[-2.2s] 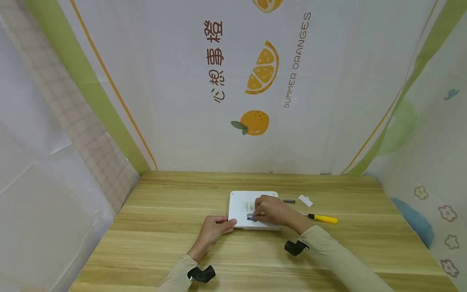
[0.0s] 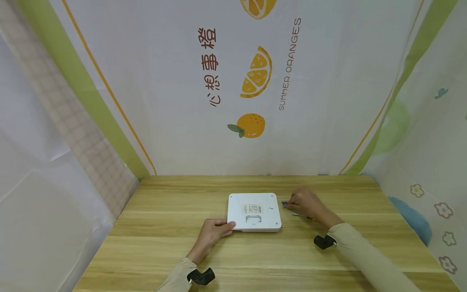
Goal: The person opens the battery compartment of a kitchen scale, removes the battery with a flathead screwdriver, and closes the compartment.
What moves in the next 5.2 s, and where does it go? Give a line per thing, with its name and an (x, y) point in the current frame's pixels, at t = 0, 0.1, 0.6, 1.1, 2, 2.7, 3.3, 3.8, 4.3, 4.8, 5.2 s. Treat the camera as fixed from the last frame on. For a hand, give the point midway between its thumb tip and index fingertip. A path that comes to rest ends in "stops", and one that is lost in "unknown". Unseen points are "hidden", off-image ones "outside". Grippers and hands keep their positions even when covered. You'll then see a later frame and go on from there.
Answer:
white battery cover: (303, 201) (303, 201) (303, 201) (303, 201) (303, 200) (304, 191) (275, 199) (254, 214) (251, 218) stops
right hand: (284, 208) (284, 208) (289, 202) (305, 201) (302, 200) (302, 195) (273, 204) (253, 220) (249, 224) (249, 223) (248, 227)

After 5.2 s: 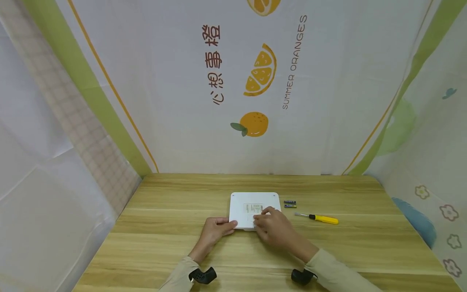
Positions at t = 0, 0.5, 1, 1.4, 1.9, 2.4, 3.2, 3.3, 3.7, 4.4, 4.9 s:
white kitchen scale: (255, 211) (256, 211) (255, 211) (256, 211) (256, 209) (256, 205) (260, 204) (260, 206) (260, 213) (257, 222) (257, 225)
right hand: (250, 226) (274, 208) (275, 221) (274, 222) (276, 220) (276, 218) (277, 211) (278, 212) (284, 215) (281, 213) (280, 215)

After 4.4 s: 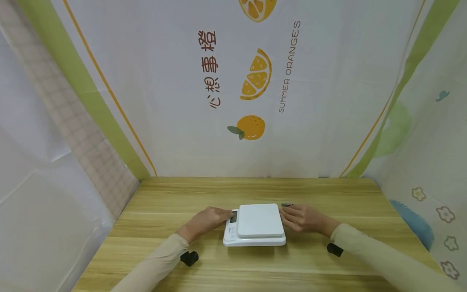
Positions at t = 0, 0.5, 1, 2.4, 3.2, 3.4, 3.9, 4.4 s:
left hand: (228, 219) (227, 219) (227, 221) (226, 223) (230, 223) (230, 224) (226, 227) (222, 240)
right hand: (278, 216) (277, 218) (277, 221) (279, 226) (277, 251) (275, 253) (276, 245) (275, 224)

